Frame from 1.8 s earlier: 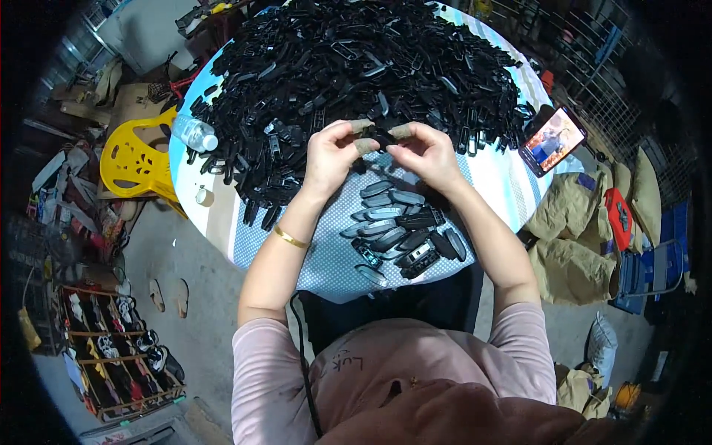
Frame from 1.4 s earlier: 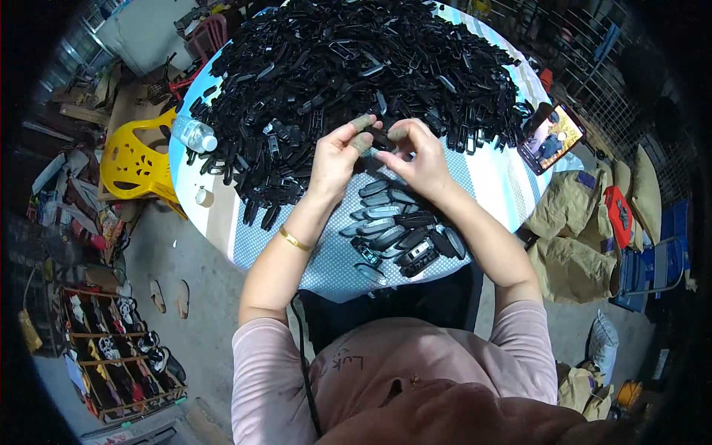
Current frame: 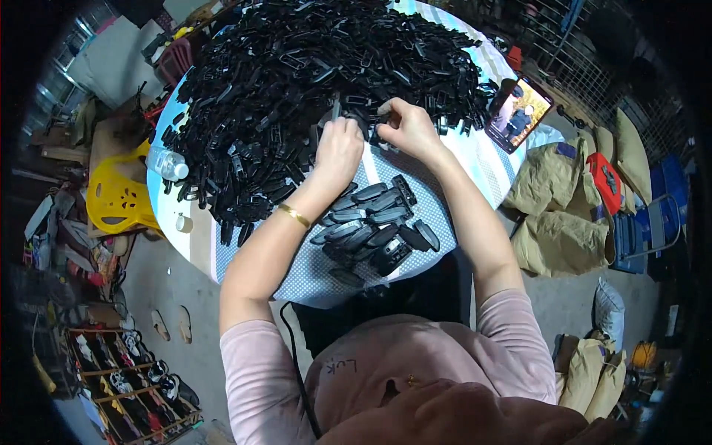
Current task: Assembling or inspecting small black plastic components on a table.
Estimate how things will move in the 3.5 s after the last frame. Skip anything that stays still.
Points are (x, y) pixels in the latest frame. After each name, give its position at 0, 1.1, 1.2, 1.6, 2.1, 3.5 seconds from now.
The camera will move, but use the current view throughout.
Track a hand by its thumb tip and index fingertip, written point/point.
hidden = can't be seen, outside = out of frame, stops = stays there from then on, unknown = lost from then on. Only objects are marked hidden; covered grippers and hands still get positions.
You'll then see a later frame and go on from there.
black plastic clip: hidden hidden hidden (345, 128) (341, 127) (348, 144)
left hand: (354, 140)/(353, 133) (350, 146)/(343, 125) (347, 144)/(346, 129) (336, 139)/(334, 112) (336, 135)/(337, 118) (339, 147)/(346, 130)
right hand: (380, 128)/(382, 115) (369, 122)/(373, 112) (366, 128)/(370, 116) (352, 137)/(354, 124) (350, 138)/(349, 122) (356, 136)/(356, 139)

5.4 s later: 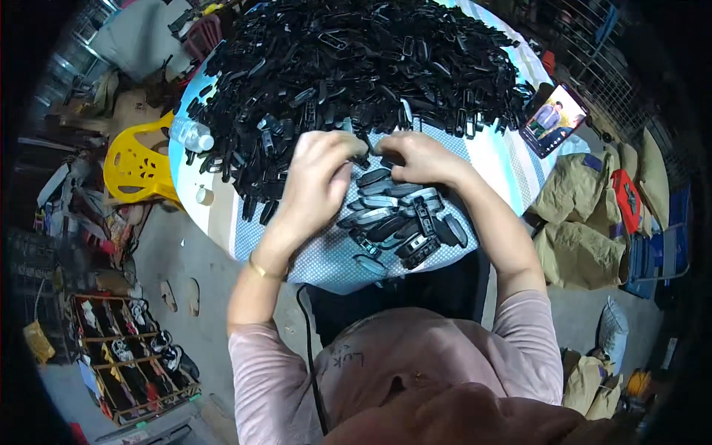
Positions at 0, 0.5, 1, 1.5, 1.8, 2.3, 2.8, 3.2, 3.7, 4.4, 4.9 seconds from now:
black plastic clip: (362, 159) (374, 124) (369, 125) (371, 125) (371, 122) (375, 131) (378, 143) (387, 193) stops
left hand: (345, 170)/(359, 146) (376, 130)/(366, 116) (366, 131)/(369, 117) (368, 132)/(363, 106) (367, 129)/(361, 107) (361, 120)/(369, 107) (372, 138)/(379, 122) (377, 149)/(384, 136) (368, 127)/(368, 113) (351, 119)/(364, 109) (366, 130)/(364, 108)
right hand: (395, 170)/(380, 149) (395, 114)/(399, 101) (380, 124)/(377, 119) (383, 125)/(377, 127) (381, 125)/(376, 128) (367, 149)/(374, 142) (387, 137)/(389, 136) (402, 115)/(403, 94) (405, 110)/(400, 85) (385, 128)/(382, 103) (377, 136)/(377, 111)

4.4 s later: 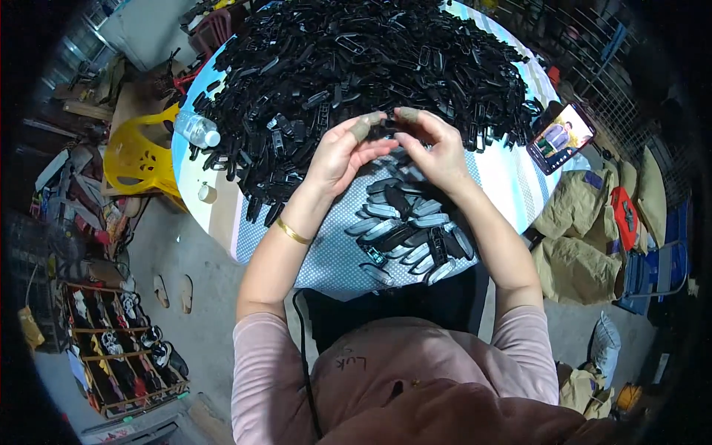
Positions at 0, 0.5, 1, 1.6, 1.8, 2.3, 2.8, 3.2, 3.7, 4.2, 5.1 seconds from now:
black plastic clip: (383, 128) (384, 129) (388, 133) (387, 141) (401, 170) (418, 177) stops
black plastic clip: hidden hidden hidden hidden hidden (417, 137) (393, 125) (395, 123) (395, 120) (395, 123) (397, 137)
left hand: (367, 125)/(380, 116) (381, 137)/(379, 115) (386, 140)/(381, 119) (379, 136)/(385, 122) (401, 172)/(414, 156) (407, 141)/(407, 128) (385, 124)/(394, 123) (399, 139)/(399, 122) (390, 132)/(394, 111) (389, 134)/(392, 115) (390, 134)/(399, 123)
right hand: (400, 137)/(398, 111) (392, 144)/(393, 119) (390, 147)/(392, 122) (387, 158)/(387, 148) (433, 113)/(425, 116) (421, 143)/(432, 135) (402, 139)/(401, 118) (409, 127)/(401, 113) (408, 129)/(398, 118) (411, 128)/(402, 115) (398, 157)/(398, 143)

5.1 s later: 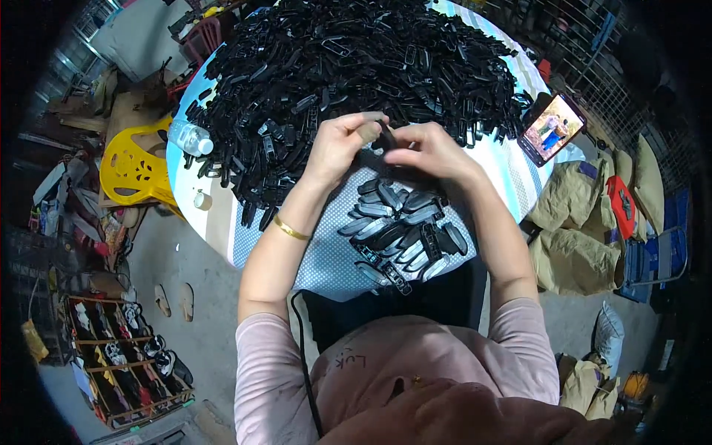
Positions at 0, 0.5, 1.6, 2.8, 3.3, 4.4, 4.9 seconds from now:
black plastic clip: (385, 136) (400, 220) stops
black plastic clip: hidden (360, 156) (382, 126) hidden hidden hidden hidden
left hand: (378, 133)/(387, 122) (351, 159)/(364, 147) (376, 128)/(377, 111) (396, 153)/(398, 144) (369, 120)/(369, 113) (384, 131)/(378, 114) (383, 124)/(379, 107)
right hand: (388, 156)/(388, 142) (407, 131)/(407, 121) (384, 139)/(390, 124) (444, 132)/(448, 124) (394, 115)/(395, 106) (393, 132)/(392, 113) (388, 136)/(393, 118)

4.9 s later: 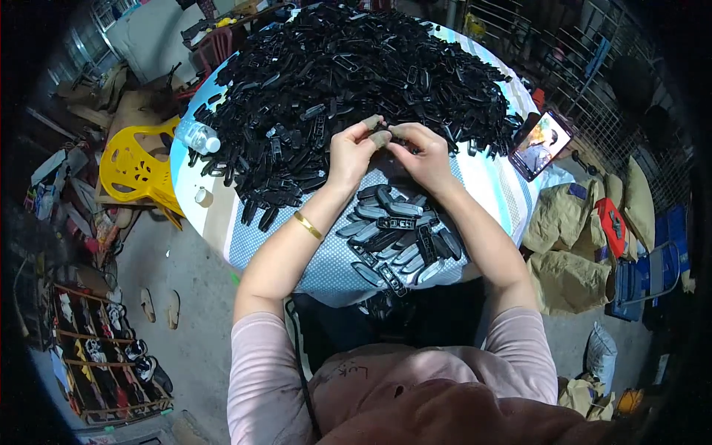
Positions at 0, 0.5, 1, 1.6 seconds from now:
left hand: (384, 134)/(381, 119) (383, 131)/(387, 120) (398, 197)/(401, 190) (394, 147)/(397, 137)
right hand: (389, 146)/(394, 129) (384, 150)/(385, 140) (417, 137)/(416, 131) (428, 149)/(430, 141)

